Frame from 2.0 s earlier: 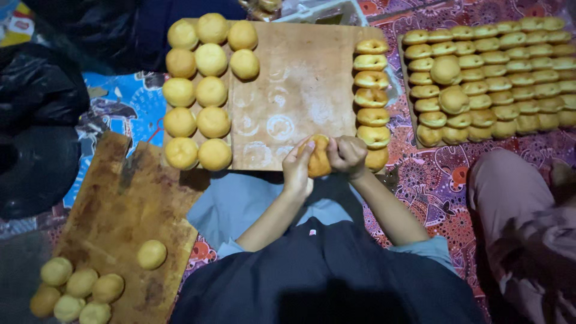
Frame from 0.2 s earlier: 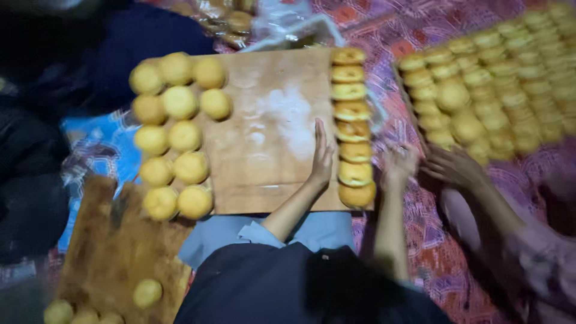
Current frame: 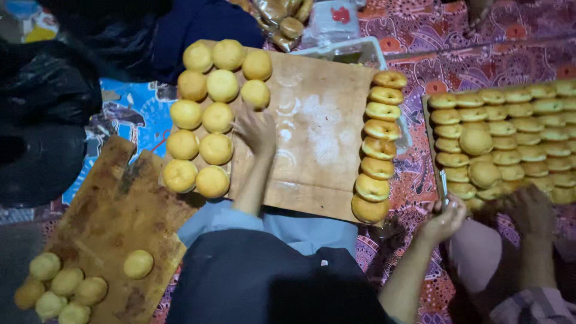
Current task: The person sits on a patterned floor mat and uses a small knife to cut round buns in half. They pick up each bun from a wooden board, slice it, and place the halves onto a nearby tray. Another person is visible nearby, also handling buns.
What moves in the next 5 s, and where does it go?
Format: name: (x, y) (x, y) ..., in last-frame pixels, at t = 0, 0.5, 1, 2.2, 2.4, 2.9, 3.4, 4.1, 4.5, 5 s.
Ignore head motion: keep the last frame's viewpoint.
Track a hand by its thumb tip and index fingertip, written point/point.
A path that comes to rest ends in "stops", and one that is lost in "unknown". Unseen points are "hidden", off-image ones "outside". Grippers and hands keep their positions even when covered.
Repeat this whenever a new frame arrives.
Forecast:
small metal knife: (444, 189) (335, 194) hidden (404, 266) (412, 272) (414, 250) (347, 205) (329, 239) (331, 226) (394, 234)
round yellow bun: (255, 95) (299, 168) (297, 244) (341, 208) (340, 205) (327, 206) stops
round golden bun: (256, 65) (256, 65) (256, 65) (256, 65) (256, 65) (256, 65) (297, 146) (303, 232) (310, 220) (333, 192)
left hand: (273, 113)/(250, 103) (290, 167)/(289, 152) (296, 239)/(302, 227) (325, 229)/(351, 213) (336, 229)/(352, 205) (309, 143)/(295, 118) (291, 140)/(287, 126) (308, 212)/(314, 204) (305, 204)/(309, 198) (329, 207)/(346, 186)
right hand: (452, 197)/(445, 195) (344, 198)/(342, 196) (307, 250)/(311, 254) (419, 260)/(410, 265) (431, 270)/(423, 274) (431, 246)/(425, 250) (358, 202)/(358, 202) (326, 223)/(327, 228) (323, 212)/(325, 222) (410, 229)/(404, 229)

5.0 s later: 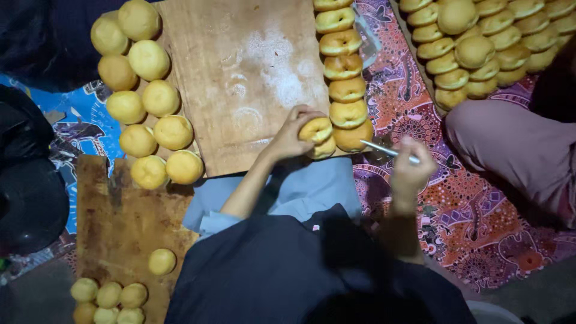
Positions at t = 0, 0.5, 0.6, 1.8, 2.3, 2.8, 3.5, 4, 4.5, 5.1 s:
small metal knife: (389, 151) (396, 148) (367, 148) (310, 171) (349, 122) (402, 135) (309, 152) (311, 171) (320, 140) (353, 97)
round golden bun: (184, 167) (184, 167) (187, 155) (286, 174) (305, 114) (315, 104) (307, 105) stops
round golden bun: (173, 132) (173, 132) (173, 132) (173, 132) (173, 132) (173, 132) (208, 125) (284, 160) (296, 145) (299, 81)
left hand: (315, 146)/(325, 118) (197, 153)/(176, 158) (191, 158)/(168, 167) (284, 155)/(286, 145) (307, 134)/(314, 101) (315, 121)/(307, 94) (216, 132)/(191, 128) (282, 149)/(281, 132) (290, 129)/(295, 122) (303, 100)/(305, 67)
right hand: (403, 140)/(398, 142) (411, 136)/(404, 147) (378, 135)/(373, 144) (296, 156)/(300, 162) (361, 108)/(360, 111) (419, 121)/(417, 131) (322, 140)/(322, 142) (305, 155)/(309, 158) (311, 126)/(314, 133) (366, 82)/(364, 83)

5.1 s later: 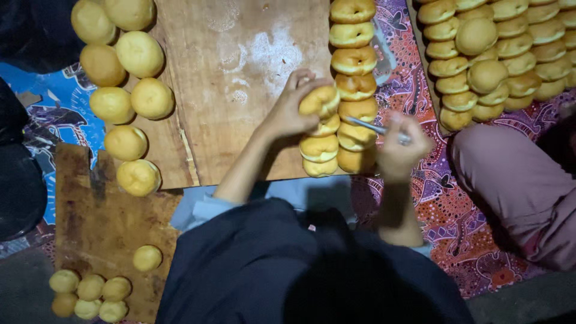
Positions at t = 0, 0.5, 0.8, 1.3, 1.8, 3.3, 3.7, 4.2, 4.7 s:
small metal knife: (376, 129) (431, 157) (420, 171) (300, 168) (340, 191) (420, 140) (306, 163) (298, 183) (331, 184)
round golden bun: (319, 102) (330, 101) (321, 93) stops
round yellow bun: (152, 98) (152, 98) (152, 98) (246, 150) (311, 181) (321, 67) stops
round pale yellow bun: (140, 54) (140, 54) (140, 54) (140, 54) (140, 54) (140, 54) (187, 49) (252, 160) (297, 182)
left hand: (322, 123)/(328, 89) (333, 117)/(329, 86) (225, 110)/(191, 106) (233, 153)/(225, 131) (315, 180)/(315, 158) (194, 45)/(162, 40) (194, 48)/(160, 45) (238, 152)/(235, 125) (300, 173)/(300, 149)
right hand: (393, 116)/(390, 116) (457, 147)/(444, 160) (442, 155)/(430, 173) (307, 167)/(311, 167) (334, 180)/(337, 185) (423, 148)/(424, 140) (323, 146)/(318, 155) (306, 187)/(307, 184) (326, 170)/(326, 172)

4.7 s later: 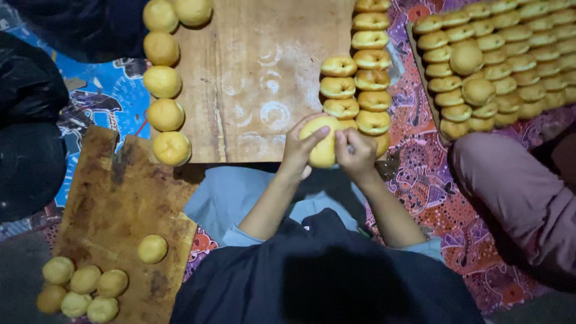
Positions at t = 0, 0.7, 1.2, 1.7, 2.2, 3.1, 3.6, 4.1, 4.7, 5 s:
small metal knife: (349, 148) (395, 110) (425, 85) (416, 109) (338, 127) (411, 89) (449, 70) (447, 117) (305, 155) (325, 148)
round pale yellow bun: (321, 141) (340, 93) (334, 50) (346, 50) stops
round yellow bun: (193, 9) (193, 9) (193, 9) (200, 4) (304, 122) (342, 107) (341, 20) (348, 26) stops
round golden bun: (171, 148) (171, 148) (171, 148) (171, 148) (171, 148) (171, 148) (171, 148) (180, 132) (275, 150) (307, 152)
left hand: (326, 130)/(325, 117) (336, 79)/(336, 74) (330, 58)/(340, 40) (214, 4)/outside (299, 113)/(299, 102) (345, 93)/(345, 89) (331, 32)/(347, 12) (184, 115)/(162, 115) (259, 142)/(252, 130) (311, 142)/(308, 127)
right hand: (346, 134)/(345, 138) (357, 81)/(357, 88) (445, 73)/(435, 80) (428, 109)/(426, 108) (341, 129)/(346, 126) (357, 90)/(360, 100) (471, 55)/(459, 66) (467, 103)/(463, 108) (311, 153)/(315, 154) (326, 143)/(329, 147)

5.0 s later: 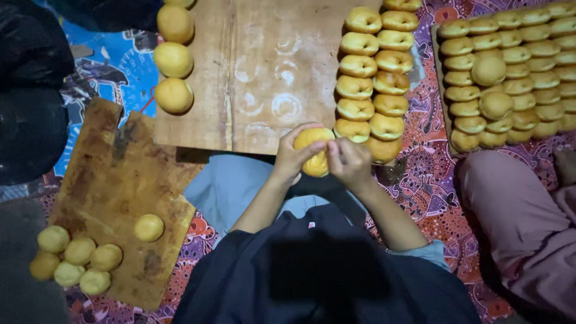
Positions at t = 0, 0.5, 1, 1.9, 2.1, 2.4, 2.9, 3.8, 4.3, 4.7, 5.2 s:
small metal knife: (333, 152) (362, 144) (406, 129) (477, 104) (456, 131) (371, 150) (316, 197) (383, 183) (416, 176) (343, 155) (311, 178)
round golden bun: (314, 151) (328, 149) (342, 139) (374, 16) stops
round golden bun: (174, 95) (174, 95) (174, 95) (174, 95) (182, 88) (213, 109) (292, 178) (335, 179) (331, 144) (322, 155) (322, 155)
round yellow bun: (173, 59) (173, 59) (173, 59) (173, 59) (173, 59) (173, 59) (173, 59) (173, 59) (173, 59) (187, 75) (287, 163)
left hand: (320, 145)/(318, 129) (338, 133)/(338, 125) (346, 120)/(345, 115) outside (190, 75)/(173, 69) (215, 107)/(198, 104) (289, 170)/(289, 155) (341, 189)/(338, 163) (317, 163)/(337, 144) (192, 72)/(168, 68) (282, 156)/(282, 141)
right hand: (335, 146)/(337, 151) (351, 134)/(353, 142) (361, 117)/(362, 124) (504, 96)/(487, 109) (480, 115)/(468, 131) (383, 138)/(380, 142) (320, 186)/(323, 189) (352, 166)/(353, 170) (432, 166)/(427, 169) (353, 144)/(352, 149) (313, 171)/(317, 173)

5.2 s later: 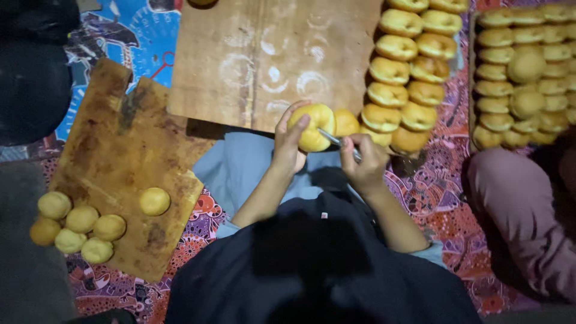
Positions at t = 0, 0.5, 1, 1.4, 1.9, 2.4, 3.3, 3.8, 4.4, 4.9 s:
small metal knife: (339, 143) (364, 153) (420, 152) (463, 151) (401, 159) (389, 163) (362, 173) (363, 152) (371, 106) (478, 118)
round yellow bun: (312, 127) (342, 148) (349, 140) (352, 111) (345, 106) stops
round golden-brown bun: (202, 2) (202, 2) (202, 2) (202, 2) (202, 2) (252, 32) (327, 153) (338, 152) (351, 108) (354, 71)
left hand: (310, 119)/(309, 105) (342, 142)/(341, 130) (357, 157)/(356, 122) (349, 118)/(369, 99) (252, 39)/(235, 26) (255, 33)/(231, 16) (327, 145)/(326, 127) (340, 143)/(338, 131) (355, 122)/(360, 86) (317, 22)/(317, 4)
right hand: (342, 136)/(345, 139) (368, 144)/(367, 150) (369, 131)/(371, 133) (484, 140)/(472, 150) (402, 152)/(399, 153) (315, 153)/(317, 153) (369, 167)/(373, 171) (365, 142)/(366, 148) (383, 96)/(383, 100) (498, 108)/(485, 119)

